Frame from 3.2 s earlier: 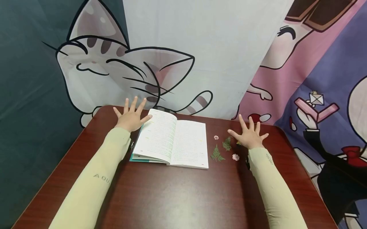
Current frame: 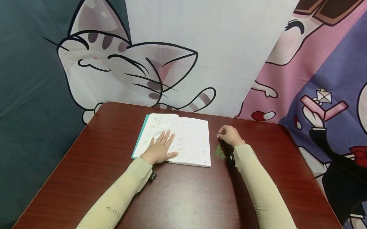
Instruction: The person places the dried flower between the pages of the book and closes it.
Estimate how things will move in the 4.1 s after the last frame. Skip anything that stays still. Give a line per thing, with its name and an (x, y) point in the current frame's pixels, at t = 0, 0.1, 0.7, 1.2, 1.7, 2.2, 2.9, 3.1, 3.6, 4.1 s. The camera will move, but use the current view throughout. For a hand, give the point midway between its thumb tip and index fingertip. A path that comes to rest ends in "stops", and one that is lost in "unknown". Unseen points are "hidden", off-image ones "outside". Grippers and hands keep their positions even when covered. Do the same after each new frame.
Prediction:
small pink dried flower: (218, 135) (218, 135) (213, 132) (206, 126) (202, 125) (201, 125) stops
right hand: (219, 136) (219, 136) (214, 133) (207, 126) (203, 126) (202, 126) (200, 127) (201, 127) (205, 125) (208, 139)

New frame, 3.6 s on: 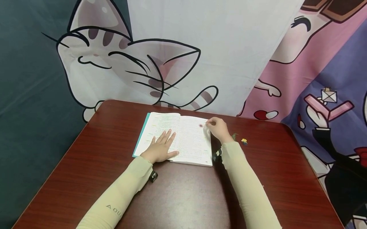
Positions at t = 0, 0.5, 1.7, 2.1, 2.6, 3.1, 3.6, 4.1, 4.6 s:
right hand: (207, 125) (210, 138) (201, 161) (203, 161) (206, 162) (207, 152) (209, 140) (210, 141) (208, 137)

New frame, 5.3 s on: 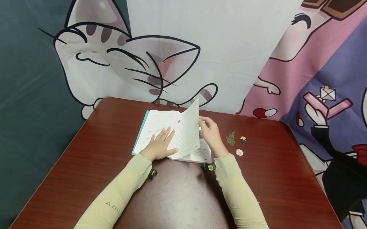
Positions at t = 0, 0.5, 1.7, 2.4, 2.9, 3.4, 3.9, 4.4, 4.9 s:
right hand: (198, 119) (182, 126) (173, 131) (175, 132) (185, 134) (212, 137) (223, 147) (225, 154) (226, 155)

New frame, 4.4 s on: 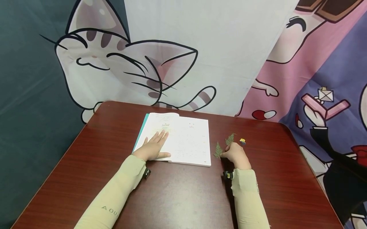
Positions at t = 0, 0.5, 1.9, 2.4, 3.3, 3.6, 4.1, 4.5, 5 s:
green dried fern leaf: (218, 151) (218, 151) (221, 136) (215, 131) (195, 126) (193, 127) stops
right hand: (224, 156) (225, 157) (223, 139) (217, 134) (198, 128) (196, 129) (195, 130) (196, 131) (202, 129)

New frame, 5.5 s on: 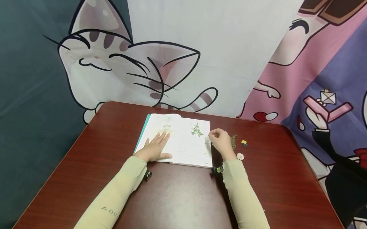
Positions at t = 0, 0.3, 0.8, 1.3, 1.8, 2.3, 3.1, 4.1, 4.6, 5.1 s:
right hand: (210, 135) (211, 140) (210, 142) (209, 142) (210, 141) (211, 141) (207, 131) (182, 129) (179, 131) (175, 133)

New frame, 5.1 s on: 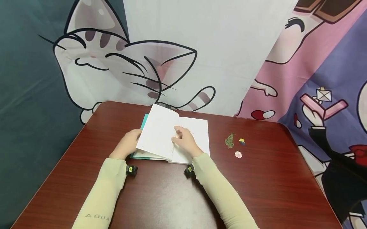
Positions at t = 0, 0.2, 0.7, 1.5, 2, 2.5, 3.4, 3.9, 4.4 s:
left hand: (143, 132) (139, 125) (163, 135) (166, 142) unknown
right hand: (173, 132) (172, 133) (171, 133) (172, 134) (184, 132) (209, 130) (232, 139) (230, 145) unknown

